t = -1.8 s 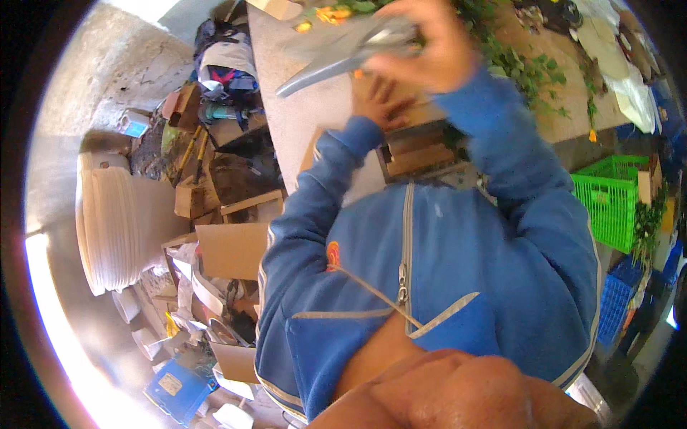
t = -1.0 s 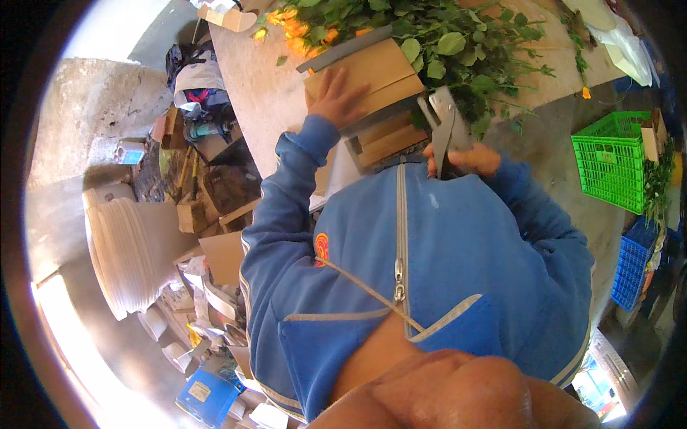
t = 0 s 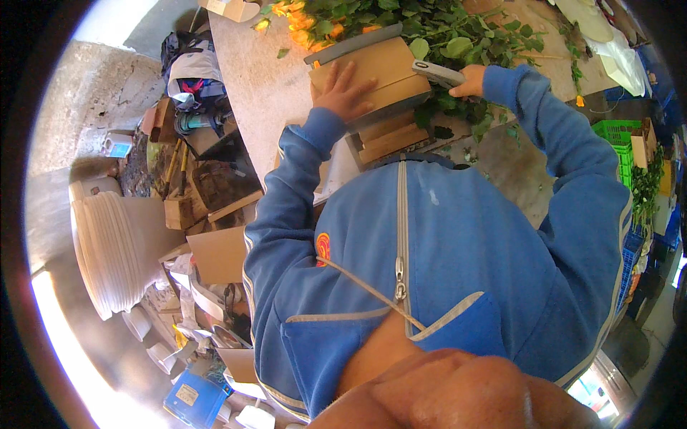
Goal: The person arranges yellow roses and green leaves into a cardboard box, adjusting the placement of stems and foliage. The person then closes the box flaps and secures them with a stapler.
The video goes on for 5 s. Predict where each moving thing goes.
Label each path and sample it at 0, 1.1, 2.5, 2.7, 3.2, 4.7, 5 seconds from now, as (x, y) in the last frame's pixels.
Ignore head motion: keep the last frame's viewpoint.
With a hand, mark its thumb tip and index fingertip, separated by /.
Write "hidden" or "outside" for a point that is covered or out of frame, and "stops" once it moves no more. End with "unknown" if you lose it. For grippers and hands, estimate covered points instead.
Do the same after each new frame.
metal plier stapler: (439, 73) (254, 114) (312, 130) (308, 125) (314, 127) (344, 147) (331, 149)
right hand: (449, 94)/(466, 91) (370, 87)/(343, 85) (378, 89)/(348, 100) (377, 89)/(347, 100) (377, 89)/(346, 101) (329, 98)/(323, 97) (320, 99)/(310, 95)

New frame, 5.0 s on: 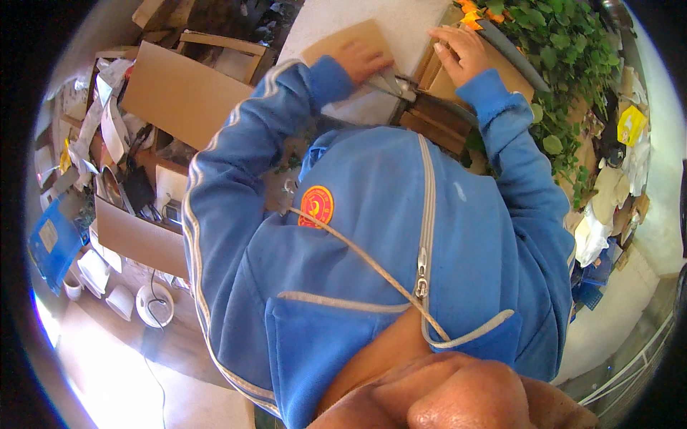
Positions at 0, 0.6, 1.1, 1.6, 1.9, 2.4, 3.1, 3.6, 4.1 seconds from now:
metal plier stapler: (389, 85) (415, 5) (429, 12) (429, 19) (391, 7) (400, 12) stops
rose bunch wrapped in cardboard: (483, 71) (483, 71) (483, 71) (483, 71) (483, 71) (480, 81) (605, 221) (536, 301) (502, 316)
left hand: (370, 72)/(389, 58) (387, 13)/outside (396, 20)/outside (395, 23)/(396, 12) (360, 18)/outside (414, 31)/(427, 38) (553, 91)/(557, 64) (536, 233)/(529, 234) (504, 289)/(497, 291)
right hand: (437, 45)/(432, 31) outside (464, 5)/(462, 8) (541, 34)/(539, 24) (530, 111)/(529, 108) (515, 102)/(528, 97) (599, 250)/(630, 248) (528, 315)/(538, 320) (494, 325)/(496, 328)

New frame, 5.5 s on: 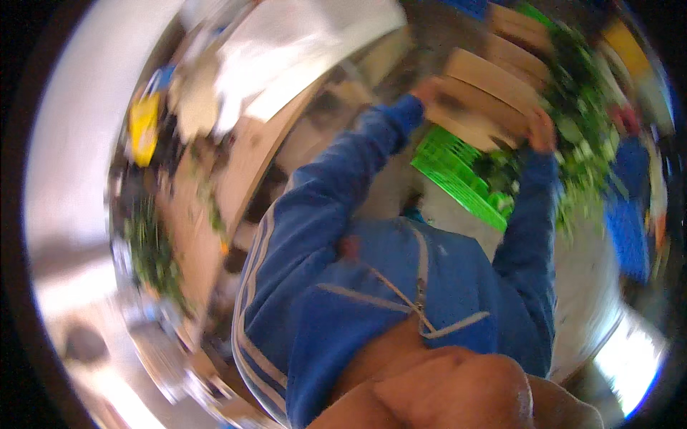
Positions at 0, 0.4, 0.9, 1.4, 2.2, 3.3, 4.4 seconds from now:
rose bunch wrapped in cardboard: (488, 99) (471, 129) hidden hidden hidden (316, 178) (316, 178)
long cardboard sheet: (222, 404) (222, 404) (222, 404) (222, 404) (237, 396) (144, 333) (169, 298)
left hand: (444, 91)/(453, 85) (318, 223)/(326, 217) (258, 332)/(263, 324) (251, 358)/(249, 360) (251, 389)/(243, 391) (149, 343)/(145, 339) (190, 330)/(194, 329)
right hand: (531, 115)/(530, 106) (483, 105)/(487, 91) (204, 243)/(210, 239) (173, 271)/(177, 269) (165, 324)/(166, 319) (132, 320)/(134, 319) (188, 288)/(181, 288)

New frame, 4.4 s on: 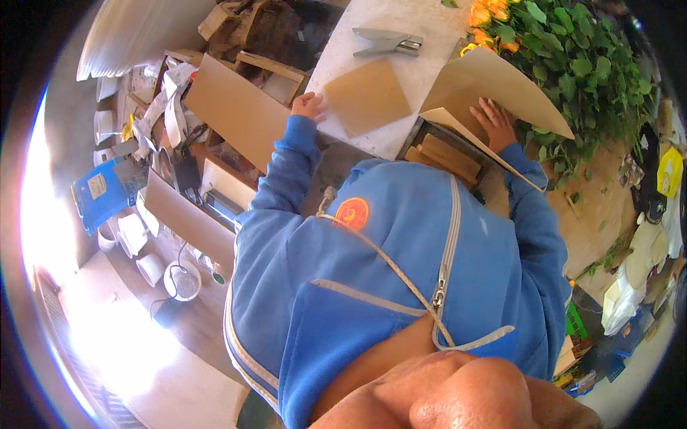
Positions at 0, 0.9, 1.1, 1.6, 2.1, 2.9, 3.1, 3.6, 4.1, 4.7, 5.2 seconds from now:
long cardboard sheet: (478, 113) (482, 110) (486, 109) (492, 117) (494, 125) (485, 124) stops
small cardboard sheet: (367, 97) (402, 32) (398, 32) (455, 90) (453, 99) (459, 115) (461, 114) (478, 104) stops
yellow rose with leafy stem: hidden hidden hidden hidden hidden hidden hidden hidden hidden (528, 154) (503, 153)
left hand: (320, 97)/(316, 93) (349, 54)/(353, 33) (384, 51)/(379, 33) (415, 80)/(423, 77) (419, 87)/(414, 68) (427, 101)/(422, 89) (432, 103)/(432, 89) (444, 138)/(468, 120) (443, 146)/(469, 128) (446, 118)/(457, 105) (420, 137)/(434, 121)
right hand: (476, 133)/(471, 107) (467, 141)/(470, 108) (466, 141)/(469, 108) (464, 139)/(470, 104) (458, 147)/(464, 114) (460, 149)/(469, 117) (452, 146)/(462, 111) (514, 145)/(519, 139) (536, 121)/(542, 100) (554, 200)/(550, 167) (539, 114)/(545, 104)

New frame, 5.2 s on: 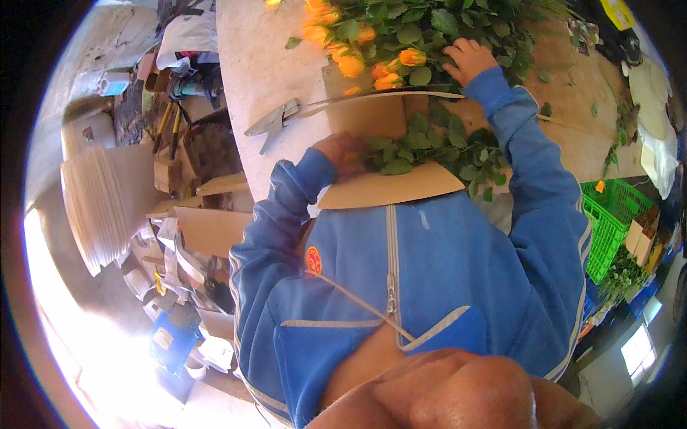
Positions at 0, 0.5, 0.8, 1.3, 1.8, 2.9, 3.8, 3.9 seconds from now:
yellow rose with leafy stem: (467, 59) (547, 41) (400, 141) (421, 143) (413, 142) stops
small bunch of yellow roses: hidden hidden hidden (441, 72) (441, 72) (445, 68) (428, 60) (428, 56)
left hand: (359, 174)/(364, 149) (363, 170)/(363, 158) (364, 163)/(346, 114) (365, 170)/(367, 148) stops
right hand: (448, 64)/(447, 49) (534, 52)/(526, 22) (395, 146)/(393, 139) (473, 49)/(456, 42) (446, 59)/(419, 41) (445, 86)/(426, 60) (433, 74)/(409, 54) (433, 70)/(410, 50)

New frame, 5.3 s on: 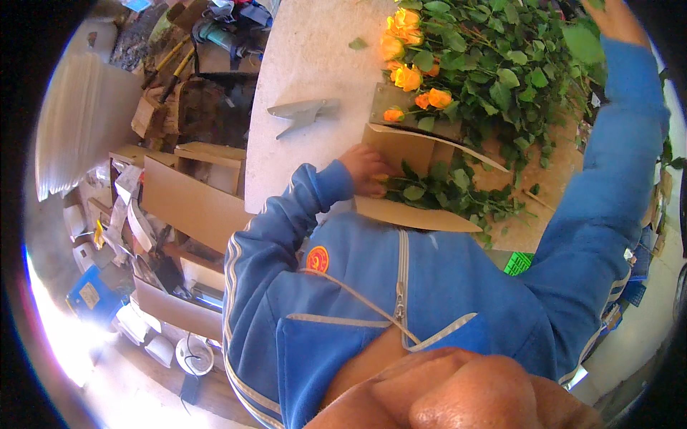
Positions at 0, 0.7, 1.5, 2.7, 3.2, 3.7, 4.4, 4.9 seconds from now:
yellow rose with leafy stem: hidden hidden hidden (477, 10) (473, 185) (432, 148) (433, 155) (433, 155)
left hand: (380, 189)/(390, 173) (385, 170)/(383, 127) (381, 168)/(376, 157) (386, 165)/(391, 148) (383, 163)/(388, 144) (384, 166)/(388, 152) (385, 159)/(394, 144) (251, 230)/(227, 216)

